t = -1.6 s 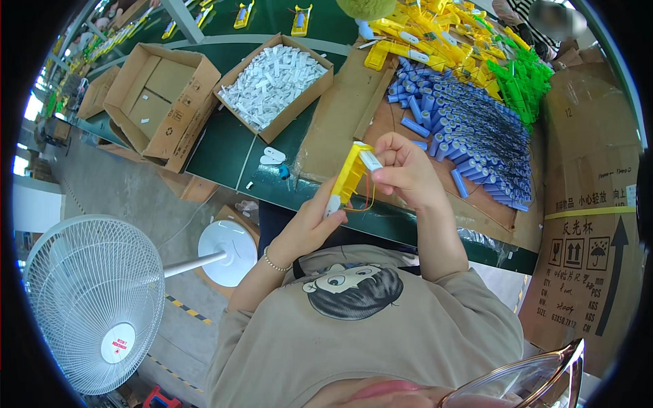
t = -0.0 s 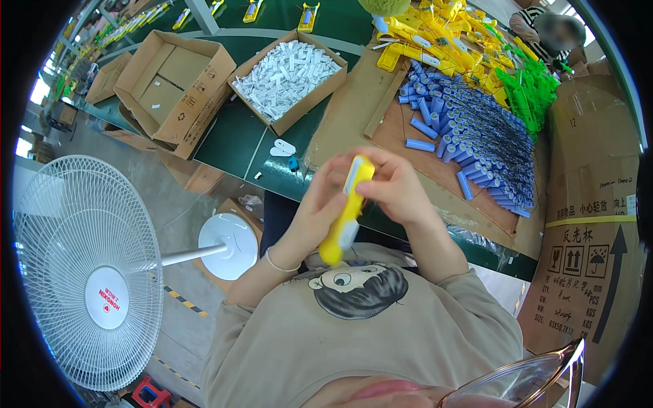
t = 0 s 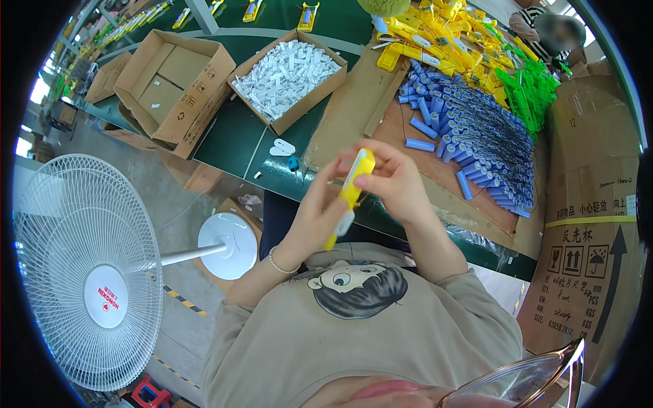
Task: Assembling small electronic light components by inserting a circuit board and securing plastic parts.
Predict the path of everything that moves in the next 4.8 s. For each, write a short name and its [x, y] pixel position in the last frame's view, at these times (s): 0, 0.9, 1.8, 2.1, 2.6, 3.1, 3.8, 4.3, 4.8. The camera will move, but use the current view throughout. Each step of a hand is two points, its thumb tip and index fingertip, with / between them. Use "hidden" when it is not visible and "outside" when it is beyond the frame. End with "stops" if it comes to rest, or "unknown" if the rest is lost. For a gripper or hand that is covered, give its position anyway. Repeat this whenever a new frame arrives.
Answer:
yellow flashlight housing with wired light panel: [348, 197] [323, 168] [338, 170] [335, 179] [275, 179] [258, 180] [242, 151] [291, 175] [321, 174]
blue cylindrical battery with wires: hidden hidden [345, 171] [339, 177] [274, 172] [256, 172] [242, 148] [287, 155] [323, 167]
small white plastic switch piece: hidden hidden hidden hidden hidden hidden [276, 131] [313, 171] [335, 143]
left hand: [352, 214]/[346, 165] [328, 183]/[331, 166] [343, 194]/[344, 171] [345, 201]/[345, 175] [287, 184]/[289, 164] [270, 179]/[270, 163] [277, 152]/[256, 135] [313, 174]/[316, 159] [333, 183]/[330, 162]
right hand: [358, 184]/[353, 147] [394, 158]/[395, 149] [344, 174]/[352, 159] [346, 169]/[347, 153] [285, 101]/[285, 91] [265, 96]/[262, 94] [278, 116]/[282, 123] [327, 174]/[319, 163] [347, 149]/[351, 151]

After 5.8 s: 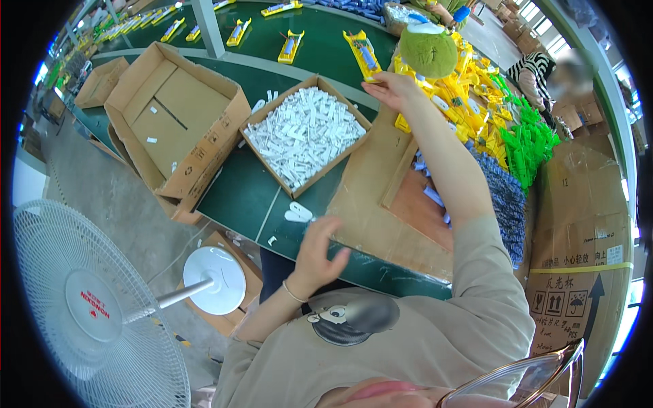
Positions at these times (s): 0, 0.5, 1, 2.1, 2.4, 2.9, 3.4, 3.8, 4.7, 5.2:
yellow flashlight housing with wired light panel: [363, 55] [348, 68] [348, 68] [348, 68] [348, 68] [348, 68] [348, 68] hidden hidden hidden
yellow flashlight housing with wired light panel: hidden [408, 65] [412, 116] [446, 212] [356, 197] [306, 190] [301, 197] [331, 212] [372, 241] [373, 275]
blue cylindrical battery with wires: [366, 56] [351, 63] [351, 63] [351, 63] [351, 63] hidden hidden hidden hidden hidden
left hand: [345, 250]/[338, 222] [349, 250]/[353, 232] [354, 235]/[355, 223] [385, 251]/[382, 220] [366, 261]/[366, 215] [328, 239]/[313, 199] [320, 232]/[316, 200] [326, 238]/[327, 213] [360, 273]/[365, 251] [359, 266]/[343, 230]
right hand: [375, 76]/[373, 76] [400, 91]/[399, 91] [414, 116]/[406, 113] [486, 215]/[472, 163] [384, 265]/[375, 197] [373, 275]/[372, 256] [350, 292]/[349, 275] [409, 255]/[416, 240] [400, 226]/[398, 214] [377, 263]/[369, 238]

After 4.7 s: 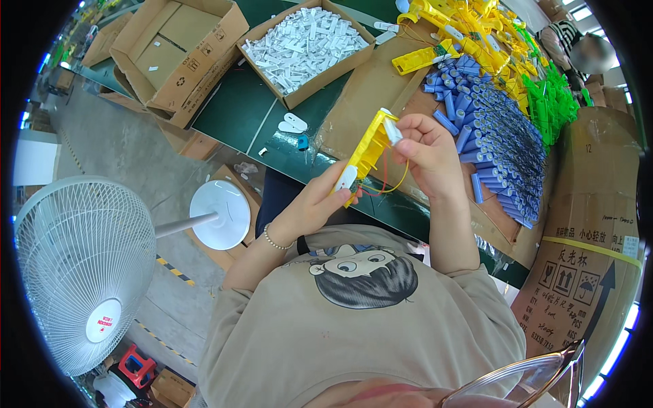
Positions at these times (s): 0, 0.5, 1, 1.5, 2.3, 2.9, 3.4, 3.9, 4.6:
yellow flashlight housing with wired light panel: [367, 155] [365, 193] [367, 202] [350, 153] [316, 146] [342, 152] [338, 157] [312, 158] [264, 149]
blue cylindrical battery with wires: hidden hidden hidden hidden hidden [363, 153] [342, 161] [310, 154] [263, 147]
left hand: [351, 191]/[361, 170] [351, 181]/[332, 136] [348, 191]/[352, 166] [348, 182]/[340, 140] [323, 166]/[321, 144] [344, 175]/[343, 145] [345, 183]/[337, 150] [317, 171]/[320, 151] [282, 157]/[270, 137]
right hand: [398, 138]/[398, 127] [370, 177]/[364, 150] [372, 183]/[357, 159] [364, 148]/[370, 127] [378, 154]/[380, 149] [362, 156]/[373, 127] [345, 156]/[347, 144] [305, 139]/[309, 109] [306, 78]/[307, 73]

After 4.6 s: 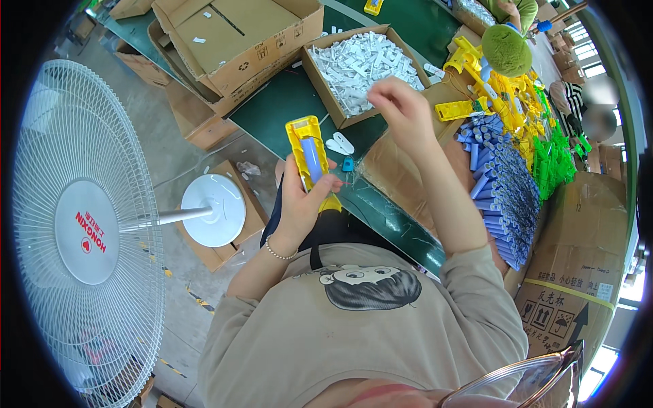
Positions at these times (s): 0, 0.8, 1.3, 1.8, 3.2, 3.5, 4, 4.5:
yellow flashlight housing with wired light panel: [312, 163] [387, 173] [414, 175] [413, 174] [420, 36] [430, 31] [442, 28] [442, 28]
blue cylindrical battery with wires: [312, 160] [389, 190] [412, 189] [413, 181] [429, 44] [431, 30] [444, 27] [444, 27]
left hand: [332, 176]/[319, 152] [390, 205]/[375, 168] [387, 195]/[380, 166] [393, 194]/[384, 170] [365, 192]/[362, 162] [370, 197]/[375, 174] [365, 194]/[371, 172] [420, 180]/[424, 129]
right hand: [373, 106]/[374, 100] [402, 201]/[412, 197] [399, 199]/[406, 192] [403, 195]/[409, 191] [441, 64]/[437, 62] [421, 39]/[421, 45] [461, 125]/[447, 110] [425, 165]/[443, 128]

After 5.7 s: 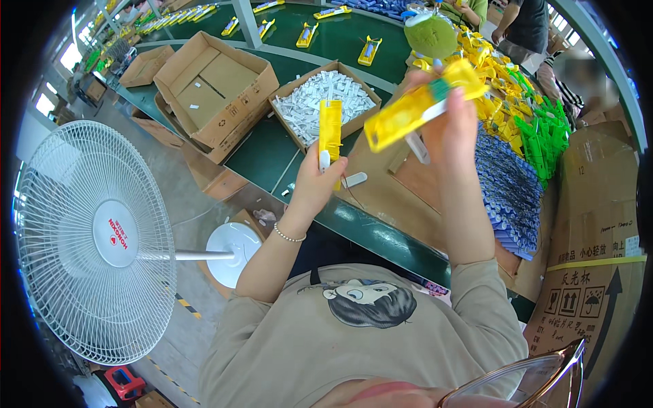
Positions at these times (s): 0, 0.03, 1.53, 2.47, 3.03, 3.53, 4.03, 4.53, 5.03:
yellow flashlight housing with wired light panel: [331, 141] [327, 140] [320, 153] [342, 168] [354, 203] [352, 229] [333, 163] [330, 167] [336, 178]
yellow flashlight housing with wired light panel: [423, 105] [432, 99] [380, 133] stops
left hand: [345, 158]/[339, 143] [342, 158]/[338, 144] [332, 193]/[326, 158] [337, 192]/[341, 164] [341, 194]/[323, 162] [354, 225]/[358, 167] [336, 195]/[325, 161] [337, 193]/[332, 169] [341, 200]/[342, 174]
right hand: [445, 92]/[431, 78] [459, 85]/[447, 71] [393, 193]/[367, 182] [373, 158]/[365, 176] [355, 192]/[351, 157] [356, 214]/[338, 183] [349, 180]/[353, 174] [344, 210]/[351, 206] [447, 150]/[447, 150]

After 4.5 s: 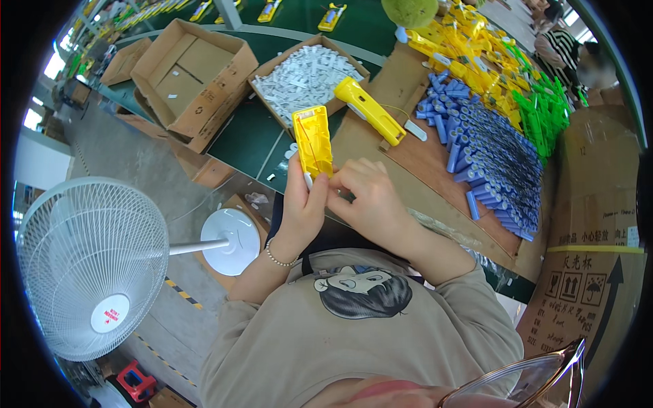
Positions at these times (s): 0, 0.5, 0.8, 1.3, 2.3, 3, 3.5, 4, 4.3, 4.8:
yellow flashlight housing with wired light panel: [314, 148] [322, 159] [318, 163] [337, 166] [339, 168] [280, 182] [256, 166] [287, 161] [294, 165] [332, 177]
blue cylindrical battery with wires: hidden hidden [432, 117] [369, 163] [344, 172] [277, 174] [256, 169] [290, 174] [299, 179] [333, 178]
small white plastic switch piece: hidden hidden hidden hidden hidden hidden [307, 126] [332, 168] [335, 173] [355, 167]
left hand: [323, 175]/[317, 149] [329, 182]/[328, 154] [327, 184]/[326, 160] [343, 186]/[338, 155] [340, 195]/[336, 161] [284, 186]/[281, 164] [278, 176]/[262, 157] [321, 180]/[300, 155] [326, 185]/[306, 161] [345, 195]/[335, 173]
right hand: [332, 194]/[339, 189] [441, 124]/[441, 123] [426, 125]/[434, 126] [365, 164]/[374, 142] [342, 171]/[354, 148] [287, 106]/[291, 100] [304, 127]/[295, 122] [327, 181]/[324, 169] [342, 178]/[346, 173] [365, 177]/[370, 181]

